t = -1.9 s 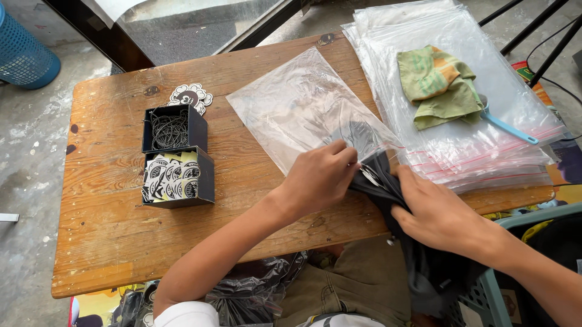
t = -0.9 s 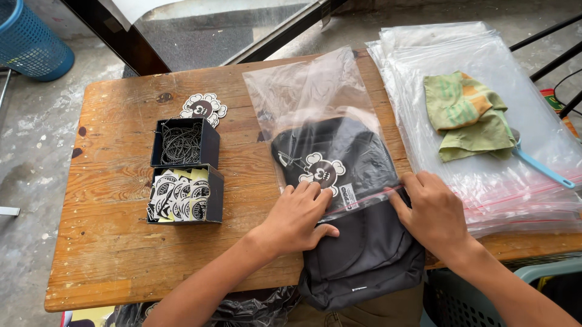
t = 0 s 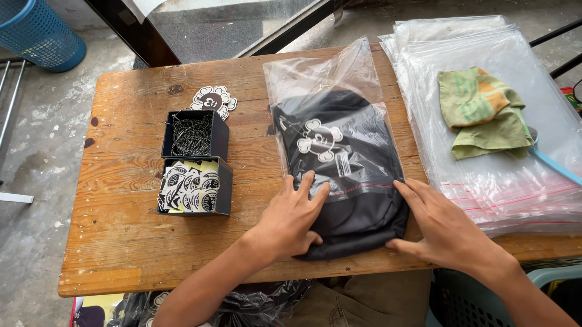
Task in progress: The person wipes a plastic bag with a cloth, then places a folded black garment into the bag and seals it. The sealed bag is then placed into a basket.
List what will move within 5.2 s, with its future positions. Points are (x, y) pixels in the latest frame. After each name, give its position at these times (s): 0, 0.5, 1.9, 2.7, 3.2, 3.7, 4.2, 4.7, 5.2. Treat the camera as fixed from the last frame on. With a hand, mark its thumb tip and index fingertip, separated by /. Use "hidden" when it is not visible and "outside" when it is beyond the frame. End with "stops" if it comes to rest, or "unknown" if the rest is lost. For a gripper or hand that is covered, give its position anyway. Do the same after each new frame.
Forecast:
folded black garment with skull tag: (339, 174) (339, 157) (349, 138) (345, 138) (344, 134) (335, 138) (322, 146) stops
clear plastic zip bag: (332, 125) (332, 126) (347, 126) (343, 136) (343, 134) (336, 140) (323, 148) stops
left hand: (317, 244)/(326, 186) (311, 254)/(310, 170) (313, 209)/(303, 192) (297, 222)/(297, 202) (308, 205)/(306, 200) (290, 237)/(292, 225) (207, 229)/(143, 180) (215, 215)/(148, 173) (205, 216)/(144, 186)
right hand: (389, 246)/(397, 183) (390, 224)/(394, 169) (400, 202)/(401, 187) (409, 201)/(413, 198) (406, 201)/(406, 196) (406, 213)/(408, 202) (227, 200)/(225, 188) (190, 173)/(189, 167) (212, 155)/(213, 143)

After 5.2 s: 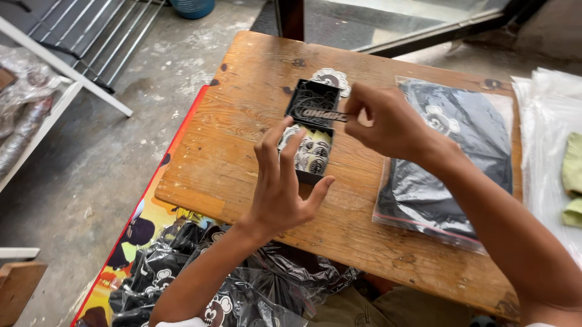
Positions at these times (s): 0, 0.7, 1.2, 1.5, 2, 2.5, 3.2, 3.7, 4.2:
folded black garment with skull tag: (450, 159) (478, 156) (487, 154) (478, 157) stops
clear plastic zip bag: (448, 161) (476, 158) (485, 154) (476, 157) stops
white lettered logo sticker: (325, 115) (517, 275) (451, 215) (444, 195) (433, 165) stops
left hand: (333, 175)/(305, 129) (439, 214)/(444, 212) (460, 210)/(458, 211) (455, 219)/(457, 220) (427, 234)/(446, 213) (426, 227)/(430, 215) (421, 230)/(426, 219) (443, 235)/(449, 219) (429, 231)/(433, 219)
right hand: (344, 127)/(351, 117) (545, 299)/(551, 290) (433, 233)/(449, 212) (401, 226)/(428, 241) (467, 264)/(472, 259) (524, 250)/(529, 254) (514, 250)/(521, 258) (512, 250)/(514, 255) (505, 248)/(509, 253)

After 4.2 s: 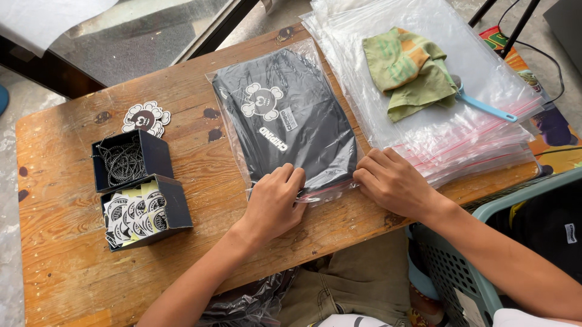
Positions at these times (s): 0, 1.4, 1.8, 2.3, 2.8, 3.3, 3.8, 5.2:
right hand: (357, 177)/(362, 179) (347, 178)/(352, 183) (347, 177)/(353, 182) (342, 181)/(349, 185) (339, 182)/(344, 185) (332, 185)/(336, 185) (334, 185)/(337, 185) (323, 192)/(330, 188)

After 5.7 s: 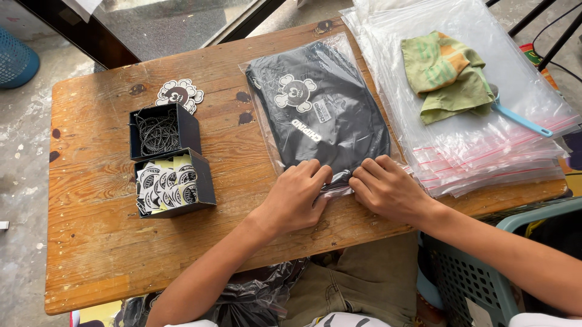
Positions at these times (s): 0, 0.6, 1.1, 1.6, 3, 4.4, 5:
left hand: (327, 198)/(325, 184) (323, 197)/(323, 182) (321, 196)/(323, 182) (318, 199)/(320, 182) (317, 199)/(316, 183) (305, 200)/(307, 183) (302, 202)/(304, 189)
right hand: (349, 185)/(360, 185) (346, 183)/(353, 182) (341, 187)/(348, 186) (336, 189)/(345, 187) (329, 192)/(338, 187) (322, 194)/(332, 191) (316, 198)/(329, 195)

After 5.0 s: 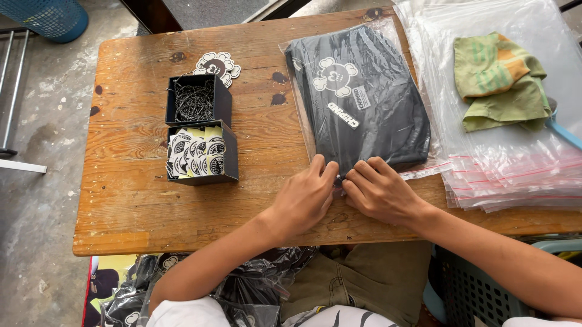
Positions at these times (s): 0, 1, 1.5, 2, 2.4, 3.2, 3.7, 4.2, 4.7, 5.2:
folded black garment with skull tag: (357, 101) (357, 107) (355, 103) (353, 103) (355, 104) (345, 140) (390, 148) (403, 166) (378, 165) (355, 170)
clear plastic zip bag: (357, 103) (357, 108) (355, 105) (353, 105) (355, 106) (343, 145) (386, 151) (398, 167) (374, 166) (353, 173)
left hand: (324, 191)/(328, 178) (323, 194)/(324, 185) (321, 198)/(323, 188) (318, 199)/(320, 188) (317, 201)/(319, 188) (347, 216)/(349, 184) (345, 193)/(368, 157) (381, 180)/(407, 152) (370, 185)/(365, 180) (354, 179)/(357, 130)
right hand: (340, 188)/(354, 188) (330, 193)/(344, 193) (327, 190)/(337, 190) (320, 194)/(333, 191) (320, 193)/(329, 193) (353, 80)/(372, 62) (444, 77)/(464, 81) (470, 117)/(428, 130) (382, 168)/(380, 125) (350, 220)/(367, 135)

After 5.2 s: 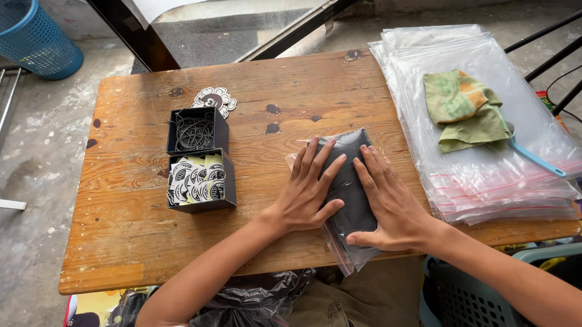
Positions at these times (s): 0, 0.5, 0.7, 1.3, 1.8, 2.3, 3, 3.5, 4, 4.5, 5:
folded black garment with skull tag: (346, 193) (345, 194) (345, 195) (346, 196) (344, 196) (344, 196) (347, 202) (355, 201) (357, 203) stops
clear plastic zip bag: (344, 195) (344, 197) (344, 198) (344, 198) (343, 199) (342, 199) (345, 204) (353, 202) (354, 206) (356, 208) (357, 209)
left hand: (345, 201)/(345, 156) (343, 205)/(339, 158) (341, 206)/(337, 160) (362, 182)/(365, 144) (344, 179)/(356, 145) (342, 183)/(354, 147) (343, 183)/(352, 151) (351, 223)/(337, 213) (344, 218)/(333, 213) (349, 221)/(336, 216) (350, 222)/(339, 216)
right hand: (344, 241)/(354, 161) (341, 247)/(348, 166) (341, 245)/(346, 168) (345, 245)/(345, 174) (340, 244)/(348, 176) (346, 245)/(348, 183) (355, 244)/(351, 198) (354, 190)/(354, 184) (284, 161)/(297, 163) (289, 165)/(301, 165) (294, 170)/(303, 169)

